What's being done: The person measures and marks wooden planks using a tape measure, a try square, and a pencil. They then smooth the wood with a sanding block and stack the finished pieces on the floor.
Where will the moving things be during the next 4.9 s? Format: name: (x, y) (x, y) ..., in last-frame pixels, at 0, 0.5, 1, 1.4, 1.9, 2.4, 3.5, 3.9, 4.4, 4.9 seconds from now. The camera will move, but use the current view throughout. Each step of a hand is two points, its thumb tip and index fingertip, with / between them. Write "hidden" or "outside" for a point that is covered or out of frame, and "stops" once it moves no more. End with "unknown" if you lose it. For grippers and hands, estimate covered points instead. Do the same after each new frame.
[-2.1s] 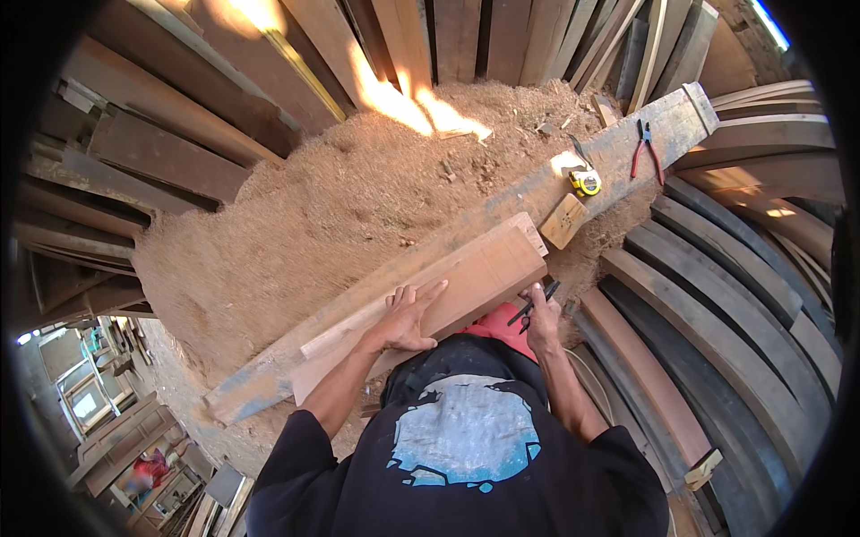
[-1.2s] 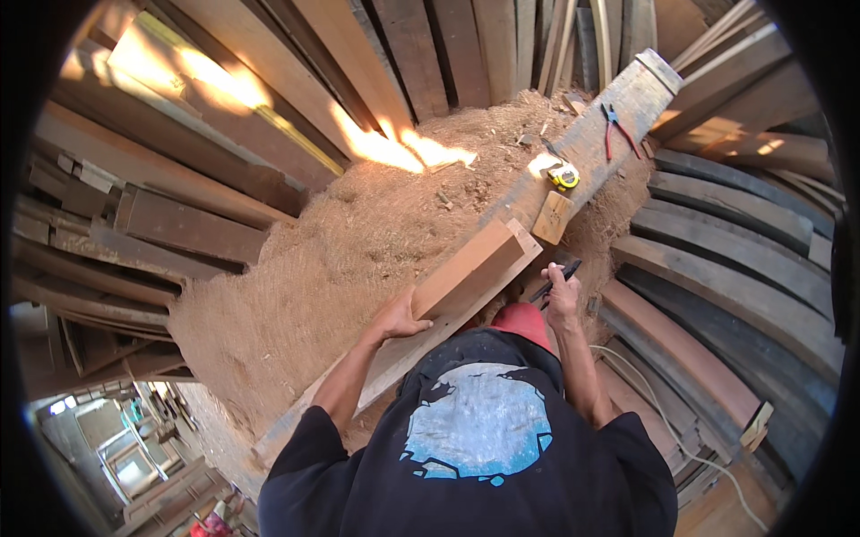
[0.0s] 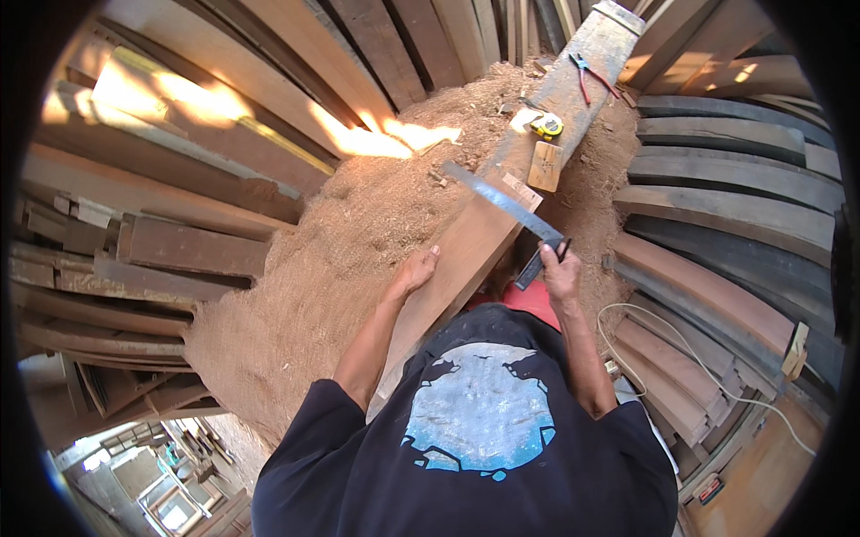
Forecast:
light wooden plank with tenon end: (441, 279) (448, 261) stops
metal try square with black handle: (520, 215) (479, 227) (482, 212) (482, 209) (483, 207) (481, 205) (480, 201) (476, 199) (482, 202) (464, 230)
dark pencil: hidden hidden hidden hidden hidden (568, 222) (550, 228) (511, 206) (536, 237) (526, 246)
left hand: (436, 247)/(432, 260) (500, 278)/(476, 228) (503, 258)/(507, 222) (504, 259)/(509, 220) (503, 259)/(508, 219) (509, 257)/(512, 218) (511, 258)/(513, 219) (511, 259)/(510, 222) (512, 257)/(512, 219) (489, 282)/(481, 241)
right hand: (543, 247)/(539, 245) (508, 260)/(509, 262) (503, 245)/(503, 246) (505, 244)/(505, 247) (505, 243)/(504, 243) (561, 208)/(557, 206) (542, 225)/(539, 225) (499, 203)/(495, 197) (537, 235)/(539, 236) (501, 260)/(499, 267)

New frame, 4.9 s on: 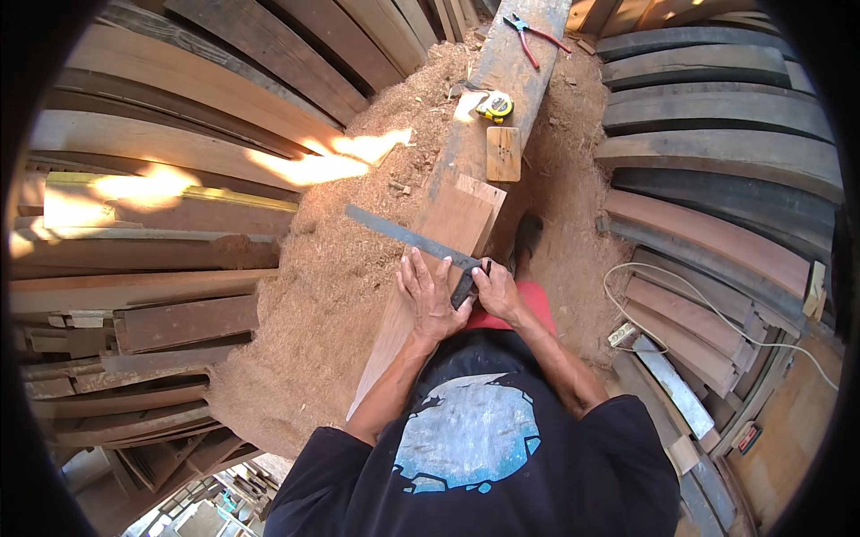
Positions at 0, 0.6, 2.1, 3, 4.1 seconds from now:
dark pencil: (501, 248) (492, 261) (529, 240) (482, 238) (503, 247)
left hand: (469, 295)/(449, 257) (472, 289)/(463, 251) stops
right hand: (477, 269)/(478, 274) (481, 261)/(480, 262) (520, 225)/(517, 220) (479, 237)/(482, 235) (490, 248)/(484, 241)

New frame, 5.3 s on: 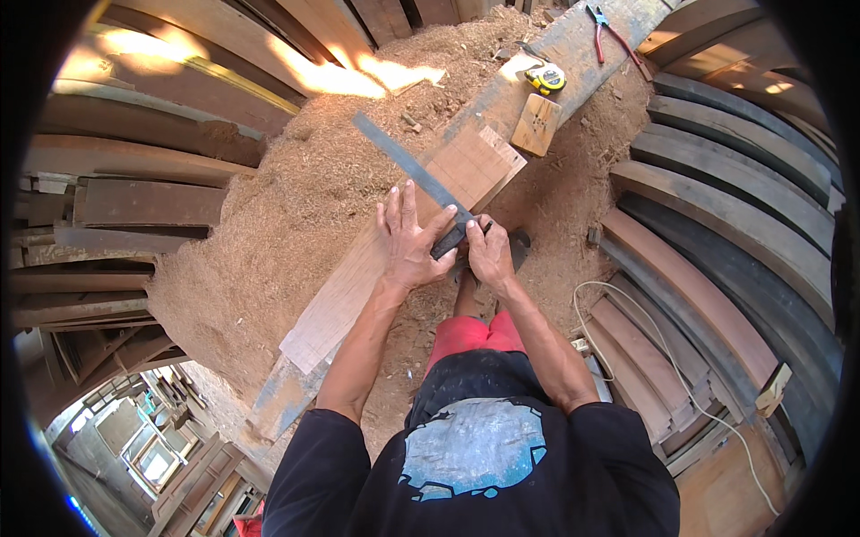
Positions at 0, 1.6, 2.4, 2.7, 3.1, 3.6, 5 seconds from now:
dark pencil: (486, 227) (491, 225) (489, 198) (488, 187) (481, 186) (456, 167) (482, 176)
right hand: (472, 223)/(469, 230) (475, 221)/(469, 227) (516, 202)/(518, 192) (486, 189)/(482, 177) (478, 184)/(476, 181) (455, 168)/(453, 162) (476, 176)/(472, 170)

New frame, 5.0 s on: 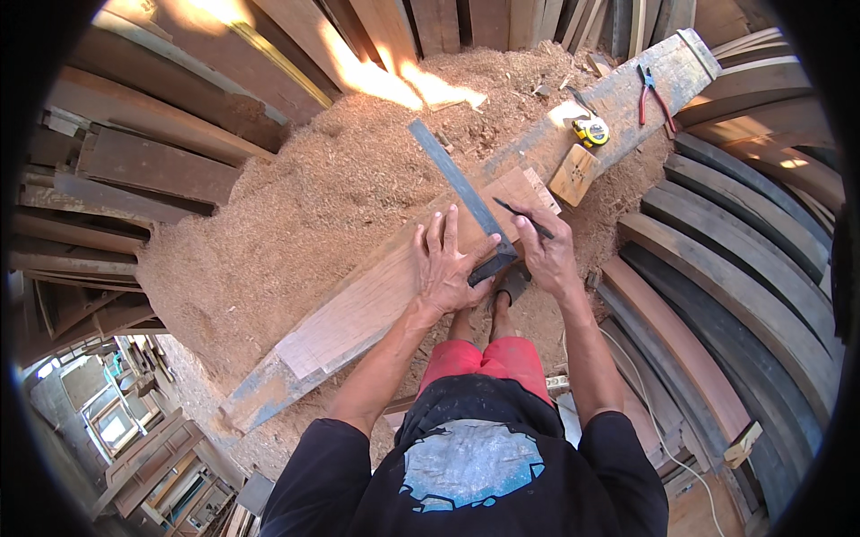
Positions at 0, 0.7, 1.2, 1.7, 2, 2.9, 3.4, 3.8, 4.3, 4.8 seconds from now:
light wooden plank with tenon end: (411, 267) (411, 267) (411, 267) (411, 267) (411, 267) (414, 261) (426, 263) (436, 248) stops
metal try square with black handle: (472, 199) (475, 204) (606, 172) (541, 138) (547, 134) (539, 178) (473, 219) (468, 207) stops
dark pencil: (524, 219) (594, 213) (632, 211) (601, 164) (586, 144) (580, 208) (521, 255) (517, 251) (576, 253) (560, 235)
right hand: (519, 218)/(515, 210) (520, 256)/(524, 257) (617, 206)/(615, 210) (581, 150)/(583, 145) (581, 147)/(583, 139) (567, 210)/(565, 218) (507, 259)/(508, 264) (500, 246)/(499, 252) (564, 238)/(554, 237) (561, 230)/(549, 224)

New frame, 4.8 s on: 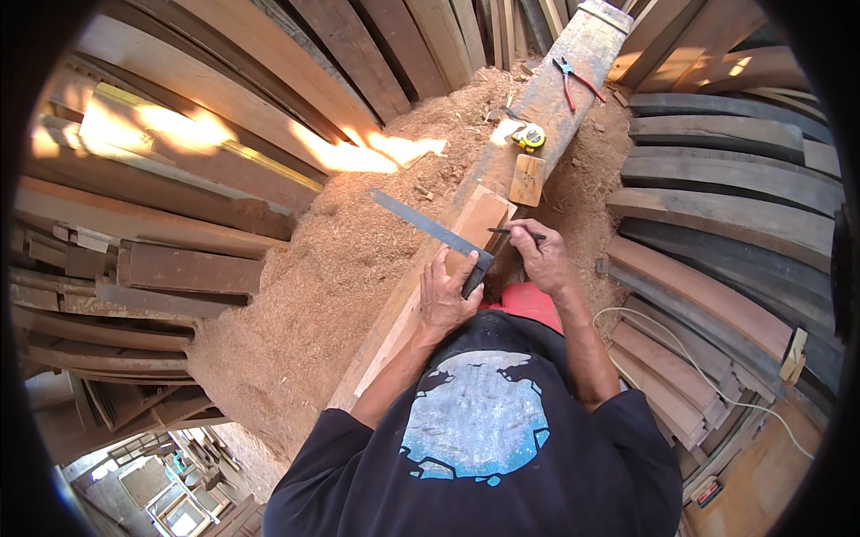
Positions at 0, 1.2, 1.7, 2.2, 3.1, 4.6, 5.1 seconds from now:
light wooden plank with tenon end: (435, 279) (435, 279) (435, 279) (435, 279) (433, 282) (429, 307) (430, 307)
metal try square with black handle: (445, 235) (448, 231) (448, 230) (446, 228) (500, 196) (569, 89) (549, 87)
dark pencil: (517, 234) (530, 230) (527, 229) (492, 228) (542, 225) hidden hidden
left hand: (478, 288)/(477, 253) (481, 285)/(478, 249) (482, 284)/(478, 248) (482, 284)/(479, 248) (476, 276)/(450, 241) (457, 257)/(433, 243) (444, 252)/(419, 245)
right hand: (514, 229)/(507, 228) (526, 223)/(522, 231) (522, 224)/(518, 231) (490, 230)/(484, 226) (530, 226)/(528, 234) (582, 111)/(579, 116) (542, 142)/(544, 117)

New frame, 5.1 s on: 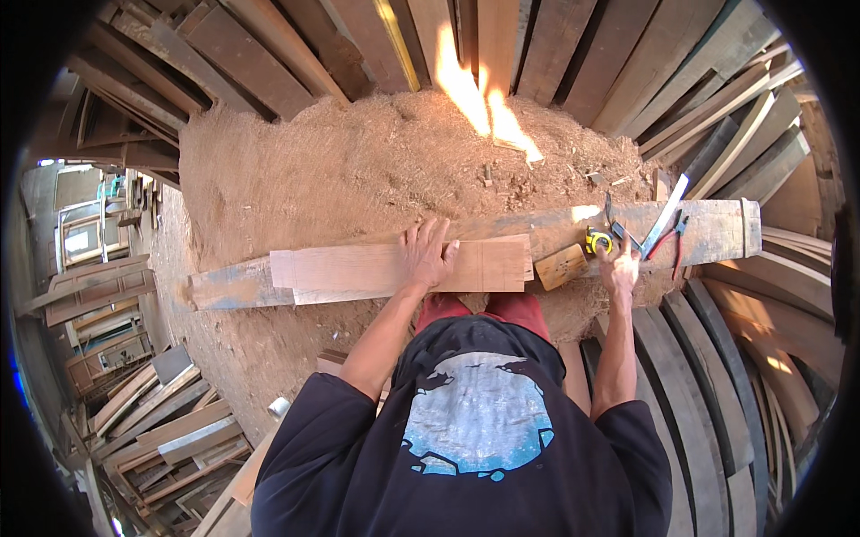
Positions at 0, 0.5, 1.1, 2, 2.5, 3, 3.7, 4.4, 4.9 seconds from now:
light wooden plank with tenon end: (406, 266) (404, 263) (410, 248) stops
yellow tape measure: (599, 243) (607, 230) (439, 306) (444, 293) (436, 279) (434, 279) (432, 279) (456, 272) (538, 263)
left hand: (456, 246)/(444, 221) (453, 240)/(447, 215) (448, 296)/(451, 291) (309, 266)/(315, 259) (300, 258)/(296, 254) (301, 256)/(296, 252) (301, 256)/(296, 253) (295, 259)/(291, 255) (287, 260)/(282, 260)
right hand: (605, 248)/(627, 234) (601, 232)/(618, 226) (459, 308)/(463, 293) (483, 274)/(501, 265) (480, 260)/(500, 250) (476, 261)/(495, 251) (474, 263)/(494, 253) (471, 267)/(491, 253) (537, 260)/(555, 249)

